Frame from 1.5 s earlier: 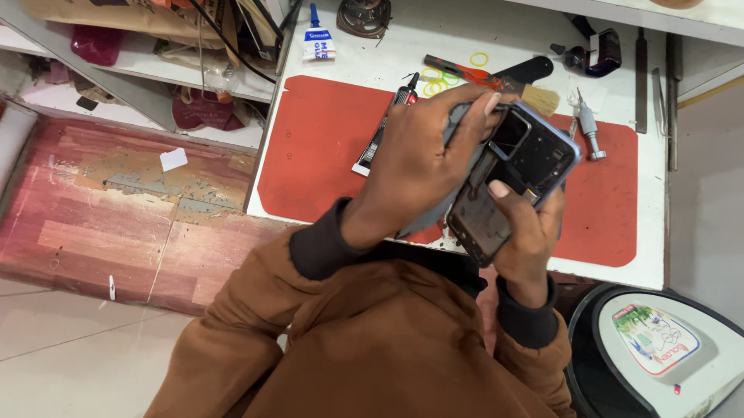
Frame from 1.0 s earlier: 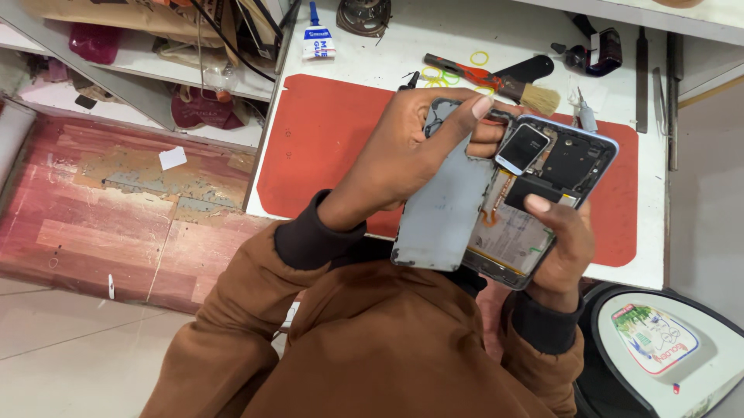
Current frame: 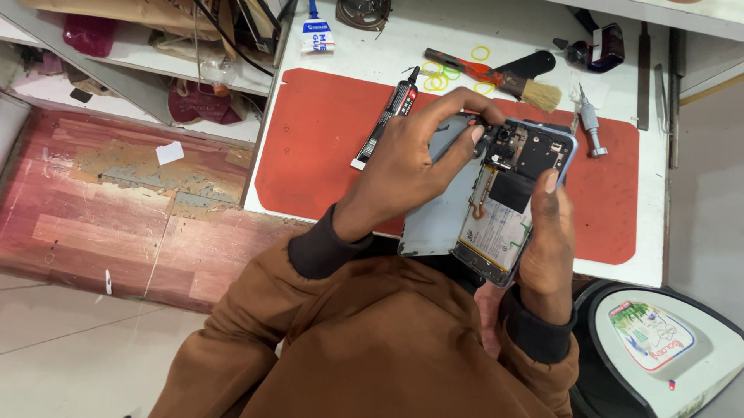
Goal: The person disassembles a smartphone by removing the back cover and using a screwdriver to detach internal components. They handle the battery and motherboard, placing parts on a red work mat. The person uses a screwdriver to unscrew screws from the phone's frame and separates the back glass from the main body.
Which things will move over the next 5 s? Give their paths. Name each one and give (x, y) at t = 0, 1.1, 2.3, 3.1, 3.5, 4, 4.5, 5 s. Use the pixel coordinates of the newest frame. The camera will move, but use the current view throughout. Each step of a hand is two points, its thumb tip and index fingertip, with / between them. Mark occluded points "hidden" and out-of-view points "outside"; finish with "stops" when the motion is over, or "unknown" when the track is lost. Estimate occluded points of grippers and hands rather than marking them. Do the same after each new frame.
opened smartphone body: (514, 200) (499, 218) (558, 191) (599, 184) (575, 160) (556, 182) (551, 190) (545, 197)
gray phone back cover: (439, 193) (423, 213) (433, 167) (315, 208) (350, 265) (360, 253) stops
left hand: (479, 133)/(492, 115) (452, 143)/(460, 133) (474, 111)/(449, 108) (350, 143)/(359, 127) (405, 216)/(418, 209) (400, 206)/(410, 208) (399, 213)/(411, 210) (404, 219)/(414, 220)
right hand: (557, 175)/(509, 158) (527, 186)/(501, 176) (599, 164)/(579, 154) (618, 146)/(598, 147) (567, 119)/(554, 116) (553, 147)/(542, 144) (538, 156)/(540, 158) (534, 161)/(538, 169)

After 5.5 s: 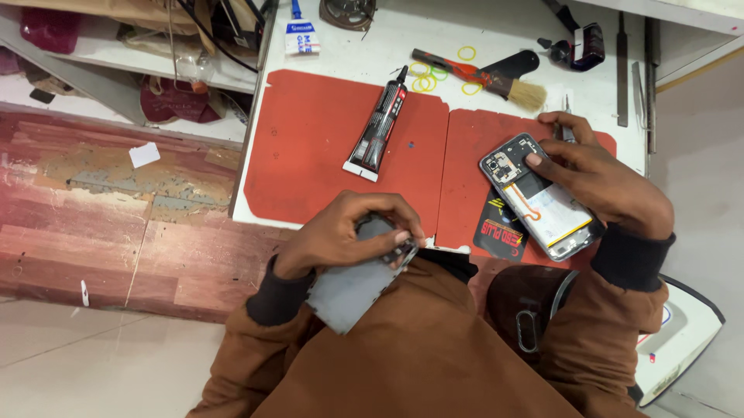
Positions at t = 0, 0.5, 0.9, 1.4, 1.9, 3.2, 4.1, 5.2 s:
opened smartphone body: (541, 197) (468, 146) (463, 148) (458, 152) (460, 153) (414, 167) (465, 146) (472, 152)
gray phone back cover: (358, 276) (251, 245) (237, 237) (247, 221) (251, 219) (327, 228) (372, 157) (406, 169)
red and blue glue tube with black nozzle: (379, 127) (379, 127) (379, 127) (379, 127) (379, 127) (368, 88) (348, 74) (348, 74)
left hand: (405, 238)/(416, 234) (269, 186)/(265, 133) (247, 173)/(255, 135) (248, 140)/(259, 128) (239, 141)/(255, 133) (343, 152)/(336, 111) (391, 91)/(397, 80) (402, 135)/(404, 117)
right hand: (531, 161)/(530, 162) (458, 113)/(451, 113) (443, 122)/(429, 119) (436, 129)/(437, 133) (433, 135)/(436, 139) (398, 136)/(371, 124) (476, 122)/(464, 117) (480, 139)/(473, 133)

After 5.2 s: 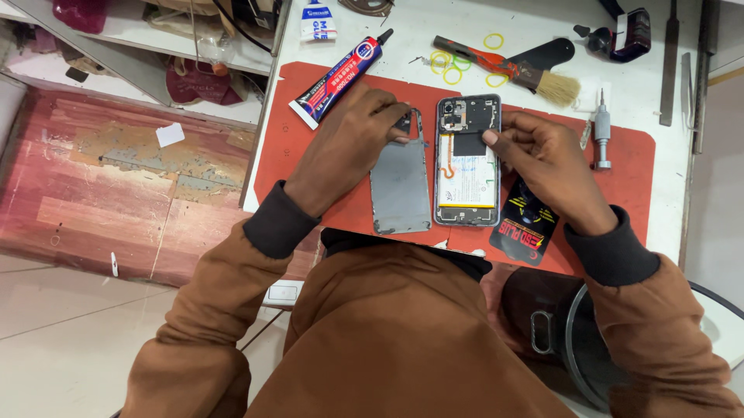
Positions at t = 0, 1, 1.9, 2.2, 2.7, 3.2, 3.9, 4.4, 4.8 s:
gray phone back cover: (400, 173) (388, 176) (382, 150) stops
silver precision screwdriver: (602, 130) (602, 130) (603, 119) (684, 86) (543, 115) (551, 119) (526, 97) (562, 92) (522, 86)
left hand: (402, 134)/(404, 114) (409, 151)/(411, 113) (431, 203)/(443, 147) (470, 249)/(510, 200) (445, 226)/(493, 201) (444, 182)/(447, 166) (409, 147)/(422, 138) (433, 139)/(438, 123) (431, 160)/(426, 134)
right hand: (487, 139)/(481, 131) (481, 142)/(488, 134) (605, 144)/(616, 135) (690, 90)/(688, 96) (561, 65)/(541, 88) (503, 127)/(512, 96) (483, 151)/(491, 110) (540, 91)/(551, 43) (510, 95)/(528, 44)

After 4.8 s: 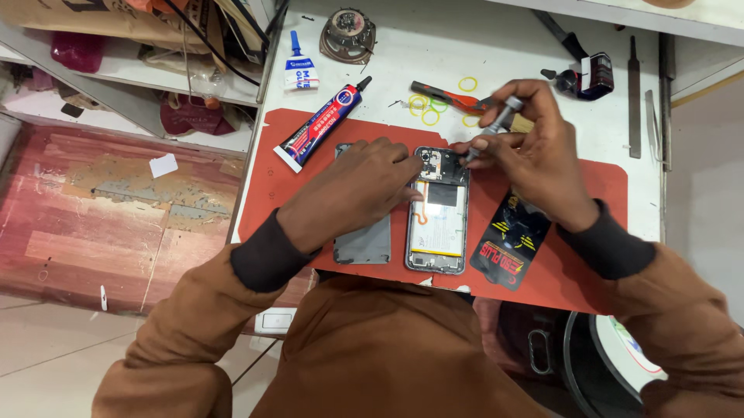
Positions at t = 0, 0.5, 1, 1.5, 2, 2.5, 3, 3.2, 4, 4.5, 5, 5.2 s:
silver precision screwdriver: (493, 130) (481, 134) (493, 149) (484, 163) (482, 161) (484, 159) (488, 162) (496, 156) (494, 149) (506, 138) (496, 138) (482, 138)
left hand: (412, 199)/(407, 174) (417, 153)/(414, 138) (408, 119)/(402, 114) (410, 127)/(409, 120) (408, 133)/(404, 124) (417, 149)/(410, 140) (427, 163)/(424, 153) (435, 172)/(432, 160) (436, 183)/(437, 168) (442, 191)/(443, 170) (404, 170)/(400, 157) (373, 206)/(369, 192)
right hand: (483, 137)/(495, 92) (480, 140)/(478, 90) (464, 168)/(491, 124) (503, 165)/(486, 148) (522, 147)/(488, 125) (499, 154)/(488, 127) (527, 160)/(492, 137) (505, 158)/(497, 127) (500, 158)/(500, 113) (500, 152)/(520, 92) (491, 153)/(517, 92) (473, 156)/(490, 94)

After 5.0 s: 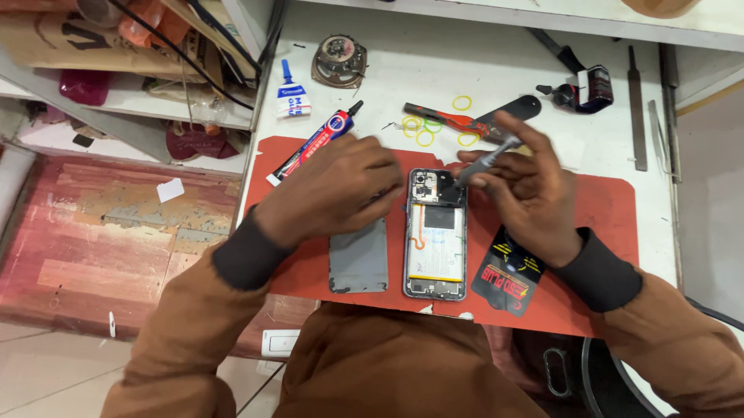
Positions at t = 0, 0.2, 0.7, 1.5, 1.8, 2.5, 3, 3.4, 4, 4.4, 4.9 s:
silver precision screwdriver: (485, 163) (470, 164) (451, 167) (441, 176) (432, 170) (430, 172) (441, 176) (438, 181) (438, 181) (438, 181) (452, 164)
left hand: (395, 198)/(391, 185) (366, 235)/(361, 222) (352, 239)/(336, 231) (360, 219)/(360, 162) (338, 149)/(343, 128) (382, 150)/(378, 140) (386, 157)/(382, 146) (381, 154)/(380, 144) (386, 180)/(396, 171) (389, 180)/(409, 162) (405, 210)/(405, 186)
right hand: (482, 175)/(503, 115) (465, 179)/(477, 119) (444, 186)/(454, 128) (438, 194)/(432, 152) (422, 187)/(419, 153) (430, 182)/(420, 160) (450, 180)/(434, 143) (460, 178)/(432, 159) (453, 180)/(431, 147) (474, 166)/(432, 140) (444, 178)/(466, 113)

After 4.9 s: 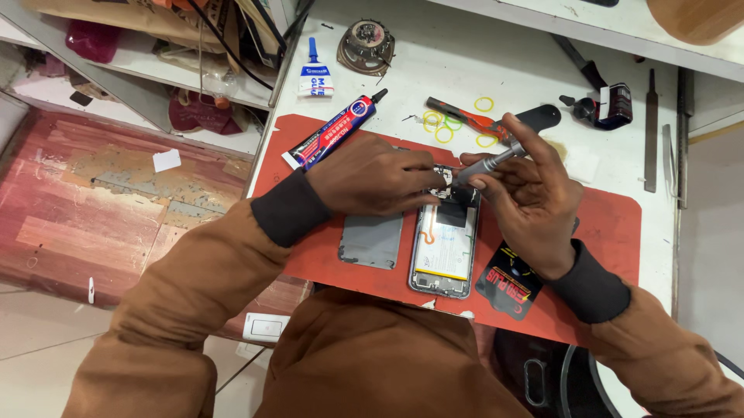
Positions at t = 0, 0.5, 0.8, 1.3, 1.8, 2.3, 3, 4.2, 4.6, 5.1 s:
silver precision screwdriver: (488, 164) (468, 156) (464, 156) (459, 162) (458, 158) (444, 168) (452, 170) stops
left hand: (432, 204)/(436, 180) (389, 178)/(391, 168) (376, 198)/(380, 185) (378, 208)/(379, 192) (401, 162)/(403, 156) (406, 137)/(394, 128) (413, 154)/(391, 150) (411, 207)/(414, 189) (414, 200)/(415, 191) (405, 217)/(405, 203)
right hand: (477, 177)/(512, 115) (458, 173)/(472, 110) (459, 169)/(474, 111) (455, 172)/(462, 119) (442, 172)/(455, 121) (435, 189)/(442, 145) (458, 175)/(453, 129) (450, 190)/(456, 132) (467, 186)/(457, 132) (473, 183)/(454, 131)

